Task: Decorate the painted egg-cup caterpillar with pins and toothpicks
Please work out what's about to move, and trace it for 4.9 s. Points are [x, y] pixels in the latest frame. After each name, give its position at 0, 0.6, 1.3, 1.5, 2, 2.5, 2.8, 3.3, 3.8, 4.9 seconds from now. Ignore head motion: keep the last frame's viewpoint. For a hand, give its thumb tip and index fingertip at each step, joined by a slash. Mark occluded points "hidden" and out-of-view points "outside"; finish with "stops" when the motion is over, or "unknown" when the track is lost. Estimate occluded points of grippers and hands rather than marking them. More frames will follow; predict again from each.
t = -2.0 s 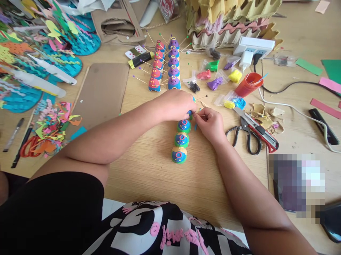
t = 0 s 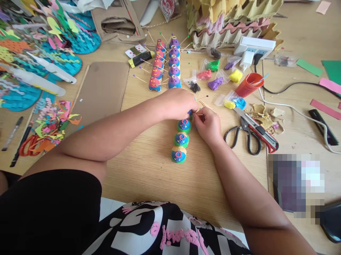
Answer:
wooden toothpick: [199, 113] [199, 113] [200, 112] [202, 107] [216, 111] hidden hidden hidden [165, 111] [168, 109]
left hand: [187, 113]/[190, 115] [187, 115]/[191, 112] [163, 109]/[165, 99] [157, 102]/[155, 98] [160, 105]/[157, 96] [167, 109]/[165, 100] [174, 122]/[176, 111] [178, 118]/[180, 112] [157, 107]/[163, 105] [167, 106]/[166, 105]
right hand: [193, 115]/[196, 119] [193, 114]/[196, 117] [199, 120]/[200, 110] [203, 118]/[206, 109] [216, 113]/[222, 106] [231, 102]/[235, 103] [234, 93]/[213, 101] [195, 88]/[174, 98] [247, 70]/[230, 78] [219, 122]/[219, 121]

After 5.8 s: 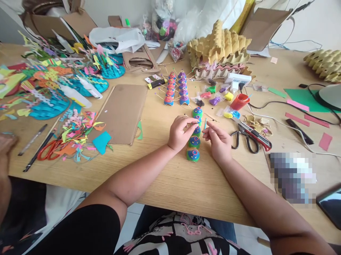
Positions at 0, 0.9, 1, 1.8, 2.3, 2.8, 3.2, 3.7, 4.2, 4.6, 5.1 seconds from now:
wooden toothpick: [206, 126] [214, 127] [209, 129] [207, 132] [206, 132] [206, 132] [203, 130] [206, 132] [203, 132] stops
left hand: [197, 123]/[198, 121] [199, 127]/[199, 123] [200, 128]/[200, 124] [204, 132]/[205, 130] [204, 133]/[204, 132] [204, 132]/[204, 132] [201, 128]/[202, 127] [204, 133]/[203, 130] [198, 128]/[203, 127] [202, 130]/[199, 130] [203, 132]/[200, 132]
right hand: [209, 129]/[206, 123] [213, 128]/[207, 131] [209, 128]/[206, 129] [205, 131]/[201, 136] [205, 131]/[208, 143] [206, 129]/[208, 143] [205, 130]/[203, 134] [202, 134]/[201, 137] [200, 134]/[199, 138] [200, 133]/[199, 135] [199, 133]/[198, 134]

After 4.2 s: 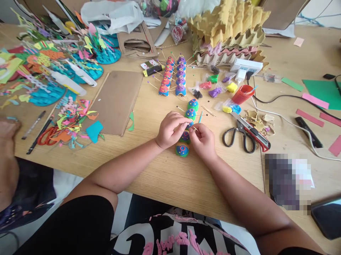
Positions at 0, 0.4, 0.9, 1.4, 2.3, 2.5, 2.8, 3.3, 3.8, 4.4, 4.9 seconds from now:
wooden toothpick: [192, 127] [193, 127] [193, 128] [193, 129] [190, 122] stops
left hand: [187, 123]/[192, 122] [190, 126]/[188, 125] [192, 127]/[190, 127] [194, 129]/[192, 128] [183, 116]/[180, 119] [183, 115]/[180, 118] [184, 117]/[182, 119] [182, 117]/[186, 119] [186, 119]/[186, 120] stops
right hand: [190, 129]/[189, 133] [190, 128]/[190, 130] [190, 128]/[189, 129] [190, 131]/[188, 130] [195, 126]/[195, 130] [202, 125]/[199, 125] [199, 120]/[195, 129] [196, 123]/[196, 130] stops

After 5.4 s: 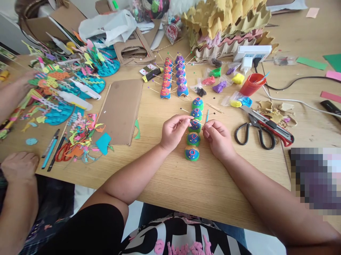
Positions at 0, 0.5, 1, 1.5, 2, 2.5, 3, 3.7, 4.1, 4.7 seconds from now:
wooden toothpick: [196, 122] [196, 123] [196, 122] [195, 122] [194, 121] [194, 122] [192, 122] [181, 119] stops
left hand: [189, 119]/[193, 118] [191, 119]/[191, 123] [190, 118]/[192, 118] [189, 118]/[191, 120] [183, 115]/[191, 117] [190, 118]/[191, 119] [192, 121]/[191, 123] [182, 116]/[179, 120] [184, 117]/[181, 120] [184, 118]/[181, 119]
right hand: [205, 123]/[204, 130] [202, 124]/[203, 132] [202, 124]/[204, 132] [201, 124]/[202, 130] [202, 123]/[202, 129] [201, 124]/[202, 130] [199, 125]/[198, 127] [195, 129]/[196, 120] stops

